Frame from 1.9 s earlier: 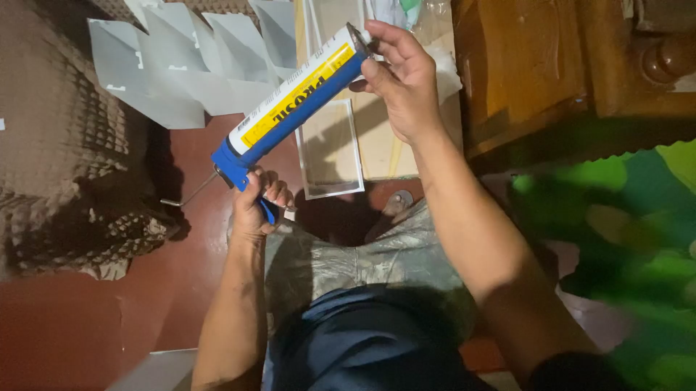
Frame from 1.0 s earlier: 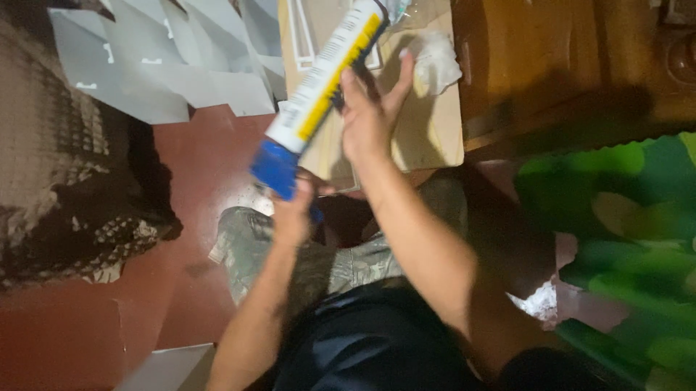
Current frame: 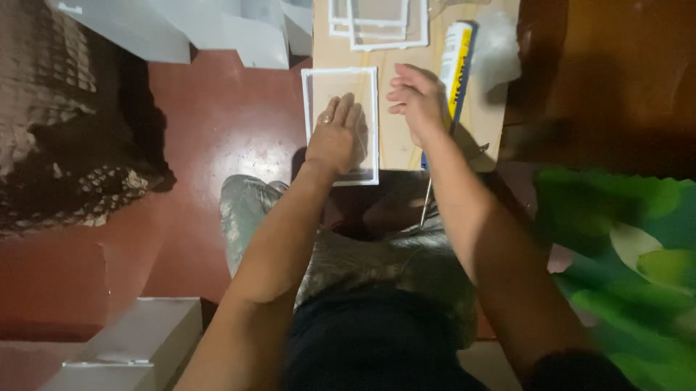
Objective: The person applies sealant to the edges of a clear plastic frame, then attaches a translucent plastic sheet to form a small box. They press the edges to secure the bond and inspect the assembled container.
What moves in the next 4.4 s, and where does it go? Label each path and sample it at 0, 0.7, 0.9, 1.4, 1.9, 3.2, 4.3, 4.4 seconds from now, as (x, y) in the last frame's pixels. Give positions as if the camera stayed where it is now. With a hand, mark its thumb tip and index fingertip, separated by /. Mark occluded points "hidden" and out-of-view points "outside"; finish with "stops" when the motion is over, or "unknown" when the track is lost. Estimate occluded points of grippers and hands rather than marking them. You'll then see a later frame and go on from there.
right hand: (400, 84)/(400, 62) (380, 88)/(377, 67) (382, 89)/(378, 68) (384, 96)/(379, 74) (382, 96)/(379, 60) (387, 111)/(382, 87) (382, 121)/(382, 86) (381, 120)/(382, 86)

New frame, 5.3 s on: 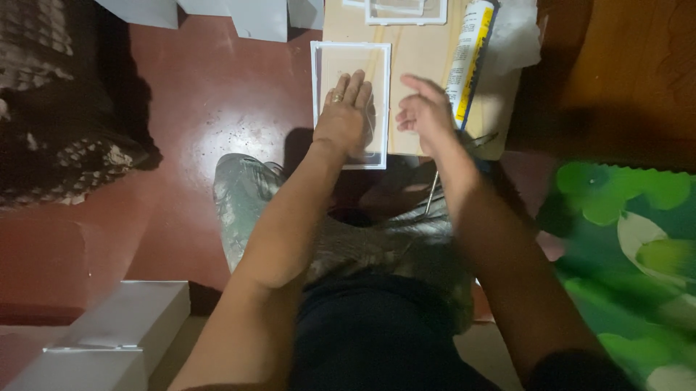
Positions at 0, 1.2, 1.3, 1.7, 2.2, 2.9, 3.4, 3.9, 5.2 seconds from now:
blue caulking gun with sealant tube: (462, 84) (462, 84) (462, 84) (462, 84) (462, 84) (462, 84) (462, 84) (462, 84) (467, 102)
clear plastic panel with white frame: (350, 104) (350, 105) (349, 103) (349, 105) (349, 105) (348, 105) (349, 105) (349, 105) (362, 128)
left hand: (362, 113)/(365, 80) (359, 120)/(363, 80) (367, 137)/(363, 79) (364, 111)/(363, 80) (366, 111)/(362, 81) (362, 111)/(364, 79) (365, 137)/(362, 81) (362, 128)/(364, 81) (374, 169)/(375, 136)
right hand: (404, 102)/(403, 76) (401, 107)/(396, 85) (398, 99)/(395, 73) (399, 96)/(390, 77) (397, 114)/(386, 99) (393, 123)/(387, 99) (383, 127)/(388, 96) (385, 131)/(390, 101) (441, 127)/(514, 79)

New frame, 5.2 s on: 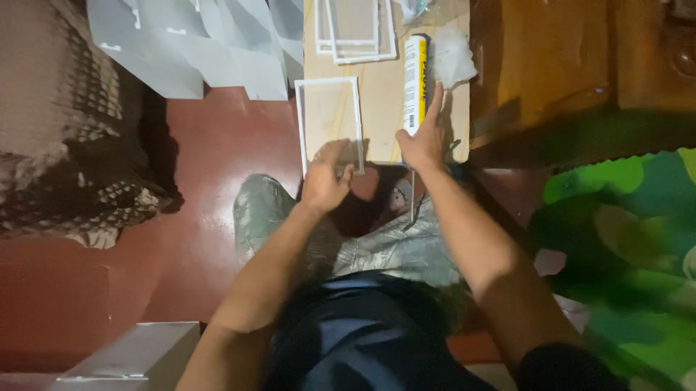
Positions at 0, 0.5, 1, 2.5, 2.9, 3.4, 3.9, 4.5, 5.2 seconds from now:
blue caulking gun with sealant tube: (415, 105) (402, 104) (380, 117) (336, 112) (417, 128) (412, 113) (419, 106) stops
clear plastic panel with white frame: (329, 127) (337, 132) (337, 132) (337, 132) (337, 132) (329, 110) (326, 104) stops
left hand: (349, 167)/(346, 139) (394, 196)/(379, 155) (341, 171)/(341, 164) (275, 159)/(295, 167) (352, 199)/(348, 160) (353, 168)/(344, 120) (351, 170)/(342, 117) stops
right hand: (403, 132)/(445, 81) (382, 122)/(448, 89) (453, 68)/(495, 49) (423, 71)/(457, 46) (428, 86)/(482, 72) (418, 89)/(449, 57) (370, 119)/(365, 107) (369, 122)/(364, 111) (373, 134)/(365, 121)

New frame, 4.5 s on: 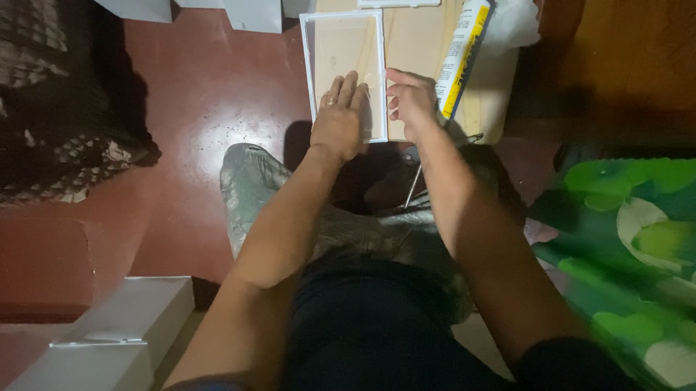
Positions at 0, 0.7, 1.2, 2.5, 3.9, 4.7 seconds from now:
left hand: (361, 151)/(361, 84) (363, 154)/(360, 82) (360, 151)/(361, 83) (361, 153)/(352, 80) (354, 136)/(350, 81) (349, 125)/(350, 79)
right hand: (392, 91)/(385, 73) (393, 104)/(385, 86) (395, 105)/(388, 65) (390, 107)/(380, 89) (390, 111)/(379, 87) (389, 121)/(387, 89)

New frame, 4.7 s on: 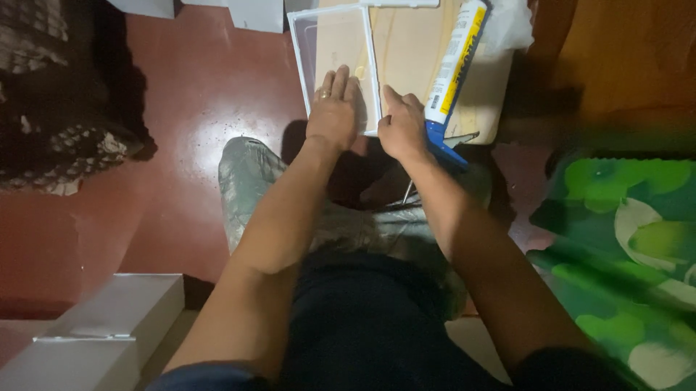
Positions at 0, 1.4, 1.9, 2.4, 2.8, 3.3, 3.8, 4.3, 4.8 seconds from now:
blue caulking gun with sealant tube: (449, 78) (449, 78) (449, 78) (449, 78) (449, 78) (449, 78) (449, 78) (446, 82) (483, 48)
clear plastic panel with white frame: (337, 73) (337, 73) (337, 73) (336, 73) (338, 73) (339, 71) (339, 72) (348, 76) (399, 126)
left hand: (348, 121)/(350, 75) (345, 112)/(351, 73) (345, 117)/(350, 75) (345, 114)/(350, 73) (347, 116)/(349, 75) (343, 113)/(351, 73) (344, 115)/(352, 71) (362, 126)/(365, 75) (443, 169)/(433, 125)
right hand: (388, 118)/(386, 86) (393, 134)/(379, 125) (389, 124)/(381, 106) (383, 131)/(380, 106) (380, 131)/(384, 106) (392, 141)/(381, 109) (395, 136)/(384, 118) (417, 115)/(480, 78) (458, 104)/(548, 76)

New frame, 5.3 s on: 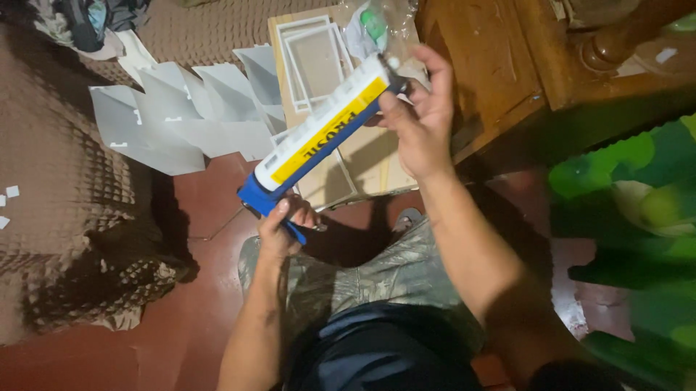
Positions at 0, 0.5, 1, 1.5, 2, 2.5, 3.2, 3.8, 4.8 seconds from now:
blue caulking gun with sealant tube: (318, 141) (306, 146) (326, 139) (397, 150) (404, 133) stops
clear plastic panel with white frame: (324, 179) (324, 179) (324, 179) (308, 155) stops
left hand: (284, 202)/(294, 206) (279, 204)/(287, 222) (306, 199)/(311, 201) (328, 202)/(321, 168) (332, 197)/(321, 162) (325, 200)/(320, 163) stops
right hand: (389, 90)/(422, 45) (365, 107)/(378, 68) (388, 90)/(417, 61) (385, 114)/(425, 73) (366, 162)/(361, 153) (363, 189)/(355, 179) (363, 191)/(355, 178) (359, 197)/(348, 172) (369, 198)/(361, 185)

